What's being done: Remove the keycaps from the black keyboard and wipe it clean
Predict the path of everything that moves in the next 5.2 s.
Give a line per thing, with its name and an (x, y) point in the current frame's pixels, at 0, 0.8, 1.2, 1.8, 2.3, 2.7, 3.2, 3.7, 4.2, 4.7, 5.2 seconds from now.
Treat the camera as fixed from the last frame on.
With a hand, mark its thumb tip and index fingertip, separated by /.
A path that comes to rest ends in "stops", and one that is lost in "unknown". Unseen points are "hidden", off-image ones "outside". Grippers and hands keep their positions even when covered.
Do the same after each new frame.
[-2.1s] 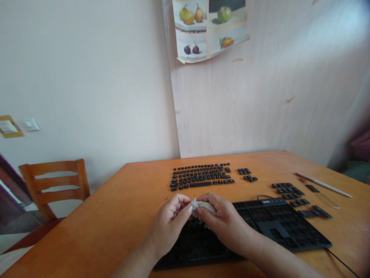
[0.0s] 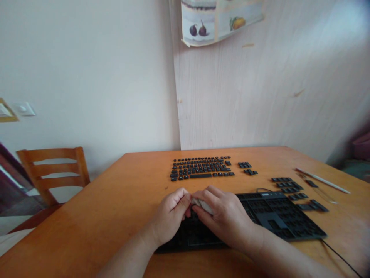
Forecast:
crumpled white wipe: (201, 205) (229, 187) (226, 195) (224, 194) (219, 195) (218, 195) (216, 195) (212, 197) (207, 197) (209, 198) (212, 203)
left hand: (191, 196)/(191, 211) (171, 179)/(172, 187) stops
right hand: (198, 208)/(194, 202) (227, 189)/(226, 192) (227, 197)/(226, 199) (224, 196)/(222, 197) (219, 195)/(217, 197) (218, 195)/(218, 198) (215, 196)/(215, 200) (211, 198)/(210, 200) (205, 199)/(204, 200) (208, 199)/(206, 201) (208, 206)/(207, 208)

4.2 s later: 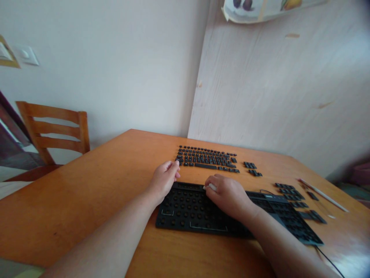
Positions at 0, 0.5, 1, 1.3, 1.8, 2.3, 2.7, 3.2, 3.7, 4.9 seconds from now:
crumpled white wipe: (211, 187) (214, 188) (216, 192) (211, 196) (216, 196) (221, 196) (218, 198) (219, 197) (219, 196) (205, 204)
left hand: (180, 162)/(180, 172) (180, 162)/(180, 172) (180, 162)/(180, 172) (180, 162)/(180, 171) (180, 162)/(180, 172) (179, 162)/(180, 172) (181, 163)/(180, 173) (179, 160)/(180, 173) (179, 156)/(179, 172) (175, 153)/(176, 166)
right hand: (210, 188)/(207, 189) (212, 189)/(209, 190) (212, 195)/(210, 197) (210, 198)/(208, 200) (216, 198)/(214, 200) (222, 199)/(219, 201) (218, 201)/(217, 203) (216, 200)/(217, 203) (216, 200)/(218, 202) (205, 204)/(202, 206)

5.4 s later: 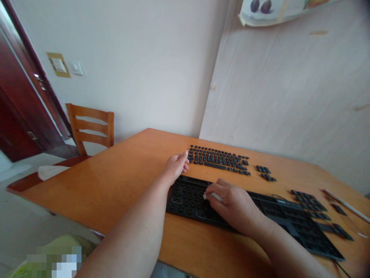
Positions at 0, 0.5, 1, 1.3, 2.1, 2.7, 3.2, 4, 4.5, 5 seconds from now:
crumpled white wipe: (213, 196) (212, 203) (218, 198) (214, 198) (208, 196) (202, 195) (207, 197) (213, 203) (219, 203) (213, 215)
left hand: (187, 151)/(188, 163) (187, 152)/(187, 164) (188, 153)/(188, 164) (197, 160)/(192, 169) (199, 170)/(191, 176) (195, 168)/(187, 173) (197, 168)/(188, 175) stops
right hand: (213, 197)/(209, 200) (213, 203)/(208, 207) (217, 202)/(213, 204) (214, 202)/(209, 202) (208, 199)/(205, 197) (203, 198)/(200, 195) (207, 199)/(204, 198) (212, 204)/(208, 207) (219, 206)/(214, 209) (214, 215)/(214, 223)

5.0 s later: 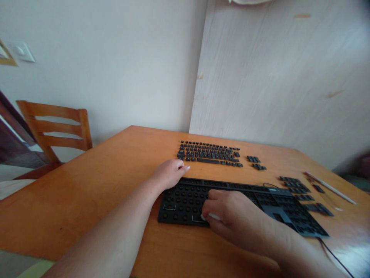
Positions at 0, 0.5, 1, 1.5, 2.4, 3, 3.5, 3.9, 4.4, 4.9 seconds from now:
crumpled white wipe: (212, 216) (227, 212) (222, 211) (228, 210) (245, 205) (254, 209) (259, 200) (265, 210) (264, 208) (280, 199)
right hand: (212, 217)/(213, 225) (231, 212)/(232, 221) (227, 215)/(221, 220) (233, 215)/(231, 217) (245, 217)/(244, 213) (256, 218)/(254, 215) (252, 209)/(254, 208) (267, 220)/(265, 217) (265, 215)/(265, 213) (272, 204)/(274, 203)

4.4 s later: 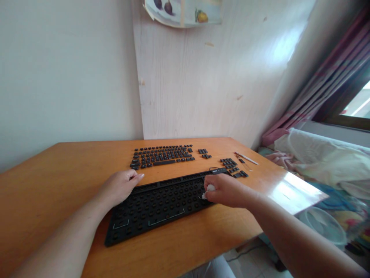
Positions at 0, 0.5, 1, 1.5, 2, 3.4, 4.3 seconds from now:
crumpled white wipe: (209, 189) (218, 178) (204, 172) (213, 186) (222, 182) (190, 209) (154, 227)
left hand: (144, 176)/(134, 186) (145, 175)/(134, 186) (149, 183)/(138, 188) (149, 183)/(139, 187) (150, 182)/(140, 186) (153, 183)/(141, 187) (154, 184)/(142, 186)
right hand: (211, 195)/(211, 193) (214, 184)/(216, 183) (204, 174)/(201, 174) (214, 191)/(209, 192) (217, 187)/(216, 188) (190, 211)/(187, 215) (154, 226)/(152, 233)

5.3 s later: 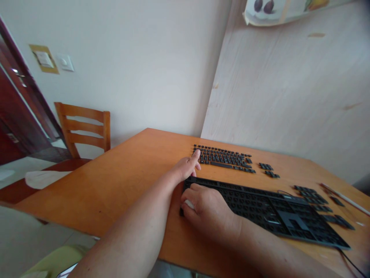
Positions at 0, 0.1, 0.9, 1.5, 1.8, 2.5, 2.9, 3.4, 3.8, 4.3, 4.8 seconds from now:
crumpled white wipe: (188, 204) (188, 200) (199, 171) (226, 180) (226, 180) (225, 183) (226, 181) (224, 173) (222, 172) (231, 170) (224, 171)
left hand: (198, 152)/(200, 172) (197, 151)/(200, 171) (196, 149)/(199, 171) (206, 153)/(207, 173) (219, 165)/(213, 180) (216, 162)/(210, 175) (216, 161)/(211, 175) (217, 162)/(211, 177) (214, 160)/(207, 177) (220, 169)/(226, 164) (218, 166)/(213, 176)
right hand: (187, 204)/(187, 209) (187, 201)/(187, 205) (195, 173)/(194, 176) (224, 167)/(220, 172) (223, 169)/(219, 173) (226, 166)/(216, 171) (231, 164)/(220, 168) (217, 175)/(217, 160) (220, 172)/(218, 176) (225, 167)/(223, 175) (219, 175)/(218, 163)

